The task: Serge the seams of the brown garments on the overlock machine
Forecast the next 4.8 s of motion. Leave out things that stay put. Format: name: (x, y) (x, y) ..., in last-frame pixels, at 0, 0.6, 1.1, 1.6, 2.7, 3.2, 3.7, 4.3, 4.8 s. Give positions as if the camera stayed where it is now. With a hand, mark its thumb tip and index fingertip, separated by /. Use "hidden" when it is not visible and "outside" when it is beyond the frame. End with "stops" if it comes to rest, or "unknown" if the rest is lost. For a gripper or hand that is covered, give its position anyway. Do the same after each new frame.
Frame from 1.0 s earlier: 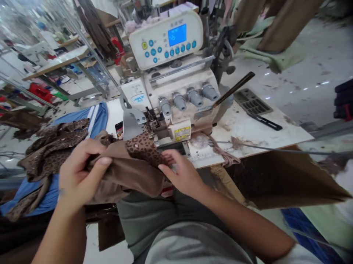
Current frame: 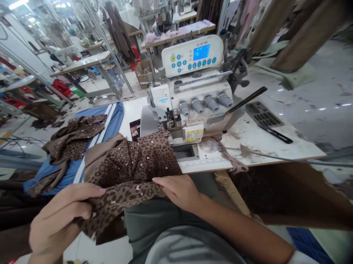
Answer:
brown garment with leopard-print trim: (127, 172) (123, 163) (142, 161) (126, 154) (127, 144) (133, 159) (125, 150) (127, 151) (133, 143)
left hand: (92, 200)/(88, 214) (157, 138)/(158, 139) (153, 136)/(157, 136) (167, 150)/(170, 137) (168, 160)/(169, 142) (108, 189)/(108, 185) (119, 164)/(114, 159) (113, 166)/(112, 167) (113, 140)/(99, 121)
right hand: (163, 184)/(152, 180) (171, 177)/(179, 186) (170, 184)/(181, 195) (174, 180)/(181, 192) (169, 163)/(175, 175) (166, 184)/(176, 196) (165, 187)/(174, 195) (167, 167)/(178, 181) (166, 173)/(174, 187)

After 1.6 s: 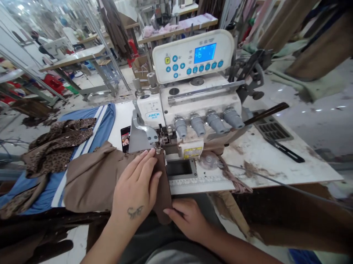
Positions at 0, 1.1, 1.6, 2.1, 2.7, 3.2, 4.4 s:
brown garment with leopard-print trim: (108, 180) (109, 166) (120, 178) (109, 170) (110, 174) (118, 162) (89, 175)
left hand: (157, 174)/(161, 159) (159, 184)/(160, 165) (90, 214)/(92, 207) (101, 188)/(98, 179) (93, 192)/(94, 189) (88, 166)/(65, 145) (151, 167)/(154, 155)
right hand: (166, 209)/(175, 221) (160, 190)/(168, 202) (156, 221)/(169, 231) (153, 227)/(166, 228) (156, 202)/(171, 214) (156, 205)/(167, 217) (159, 178)/(162, 191)

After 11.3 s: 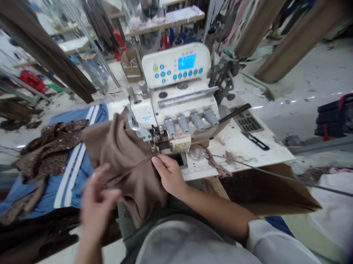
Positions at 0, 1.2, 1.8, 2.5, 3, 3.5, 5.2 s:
brown garment with leopard-print trim: (127, 161) (120, 149) (126, 163) (122, 164) (117, 167) (128, 153) (108, 140)
right hand: (153, 158)/(157, 169) (157, 185)/(168, 193) (154, 194)/(163, 200) (153, 191)/(166, 199) (152, 189)/(166, 199) (153, 201)/(163, 207) (157, 169)/(154, 175)

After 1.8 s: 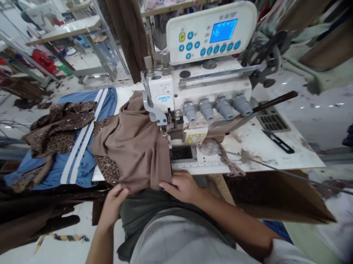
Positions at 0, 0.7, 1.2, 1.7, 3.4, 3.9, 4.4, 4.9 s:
brown garment with leopard-print trim: (132, 150) (130, 150) (125, 152) (136, 140) (116, 124) (122, 143) (180, 189) (127, 247)
left hand: (125, 188)/(124, 182) (110, 170)/(108, 162) (85, 156)/(84, 151) (138, 154)/(136, 136) (137, 119)/(138, 110) (162, 186)/(164, 179) (153, 189)/(149, 173) (143, 231)/(149, 195)
right hand: (161, 185)/(169, 192) (161, 181)/(172, 191) (160, 179)/(172, 191) (161, 191)/(169, 198) (165, 160)/(161, 166) (168, 153)/(165, 156) unknown

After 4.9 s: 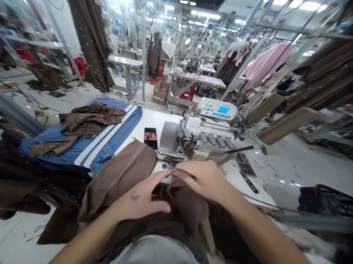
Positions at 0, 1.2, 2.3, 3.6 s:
brown garment with leopard-print trim: (149, 213) (169, 187) (166, 172) (157, 167)
left hand: (164, 203)/(171, 181) (180, 153)/(177, 151) (175, 142)/(172, 142) (138, 174)/(135, 170)

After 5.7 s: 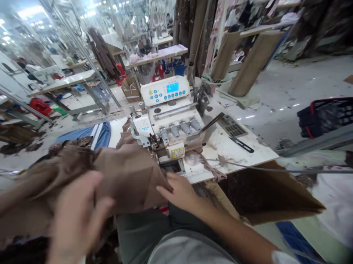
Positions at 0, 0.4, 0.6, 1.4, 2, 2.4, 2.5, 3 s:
brown garment with leopard-print trim: (108, 180) (94, 183) (85, 186) (90, 182) (101, 175) (95, 178) (94, 176) (98, 176)
left hand: (137, 207)/(125, 181) (129, 178)/(127, 172) (127, 169)/(123, 163) (152, 171)/(155, 157) (147, 167)/(150, 157) (145, 156)/(143, 147) (143, 151)/(143, 145) (147, 163)/(148, 154)
right hand: (157, 188)/(167, 192) (152, 181)/(151, 178) (153, 176)/(156, 184) (160, 168)/(161, 181) (155, 182)/(163, 189) (155, 177)/(167, 185) (155, 176)/(163, 186) (156, 172)/(155, 181)

